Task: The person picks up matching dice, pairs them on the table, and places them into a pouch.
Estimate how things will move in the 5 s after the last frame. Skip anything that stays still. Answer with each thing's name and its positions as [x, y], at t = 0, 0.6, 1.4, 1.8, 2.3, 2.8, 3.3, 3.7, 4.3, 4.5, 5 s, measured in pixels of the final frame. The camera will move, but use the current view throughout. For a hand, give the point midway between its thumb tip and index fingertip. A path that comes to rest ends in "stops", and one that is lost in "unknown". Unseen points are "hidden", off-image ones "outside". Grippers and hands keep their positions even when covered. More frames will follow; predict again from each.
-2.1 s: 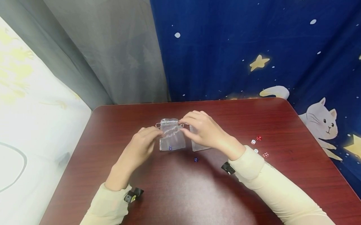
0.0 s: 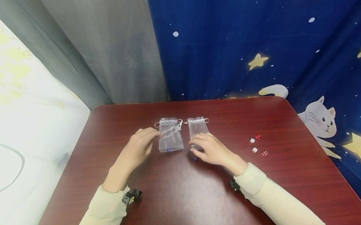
blue die: [195, 159] [195, 159] [195, 158] [195, 158] [195, 152] [192, 142] [192, 133] [191, 128] [185, 127] [182, 128] [180, 140]
left hand: [154, 136] [154, 136] [154, 137] [154, 137] [154, 138] [155, 138] [156, 138] [157, 138] [159, 139] stops
right hand: [187, 148] [188, 152] [190, 159] [190, 160] [190, 154] [189, 143] [188, 135] [187, 130] [181, 129] [178, 130] [177, 132]

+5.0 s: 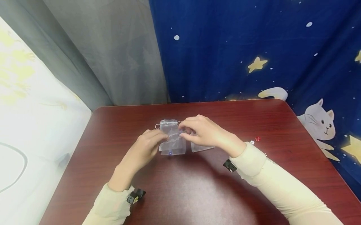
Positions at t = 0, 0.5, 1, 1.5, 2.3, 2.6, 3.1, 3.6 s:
sheer white drawstring pouch: [173, 144] [174, 144] [172, 143] [171, 141] [166, 139] [157, 140] [132, 144] [130, 141]
blue die: [181, 141] [179, 153] [178, 152] [177, 147] [171, 145] [165, 147] [141, 150] [137, 152]
blue die: [170, 153] [176, 152] [175, 152] [174, 148] [168, 144] [162, 148] [138, 150] [133, 152]
left hand: [162, 139] [163, 139] [161, 138] [150, 132] [130, 135] [122, 137] [97, 141] [98, 128]
right hand: [177, 134] [178, 135] [184, 136] [189, 135] [183, 132] [177, 133] [153, 137] [142, 131]

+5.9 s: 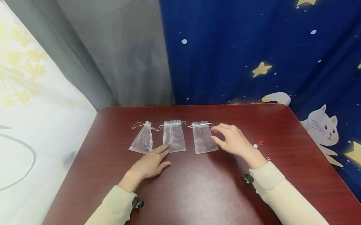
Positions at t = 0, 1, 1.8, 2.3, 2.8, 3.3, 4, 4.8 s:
white die: [256, 146] [256, 146] [256, 147] [252, 142] [243, 138] [230, 139] [215, 141] [201, 146]
right hand: [208, 134] [251, 136] [251, 146] [248, 142] [238, 139] [225, 139] [210, 141] [196, 147]

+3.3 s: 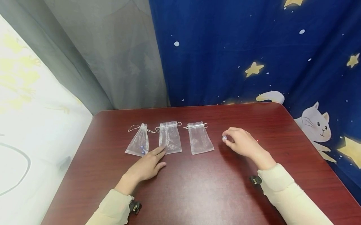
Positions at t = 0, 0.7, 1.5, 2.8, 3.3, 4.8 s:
white die: [225, 138] [210, 141] [196, 146] [185, 159] stops
right hand: [220, 139] [205, 141] [191, 148] [180, 159] [192, 149] [216, 145]

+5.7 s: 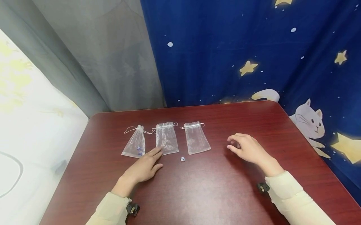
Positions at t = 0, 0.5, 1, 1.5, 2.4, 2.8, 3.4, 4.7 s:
white die: hidden hidden hidden hidden [250, 151] [248, 148] [241, 143] [221, 142]
right hand: [225, 145] [233, 145] [239, 149] [245, 150] [246, 153] [244, 149] [237, 144] [217, 143]

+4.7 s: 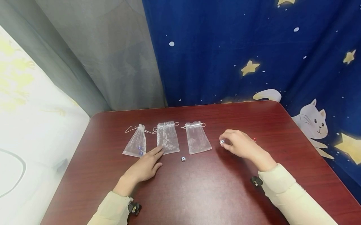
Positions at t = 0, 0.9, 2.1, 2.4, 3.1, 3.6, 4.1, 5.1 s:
white die: [222, 142] [209, 145] [199, 149] [196, 150] [191, 156] stops
right hand: [218, 143] [205, 146] [195, 151] [193, 153] [186, 158] [186, 160] [186, 161] [187, 147]

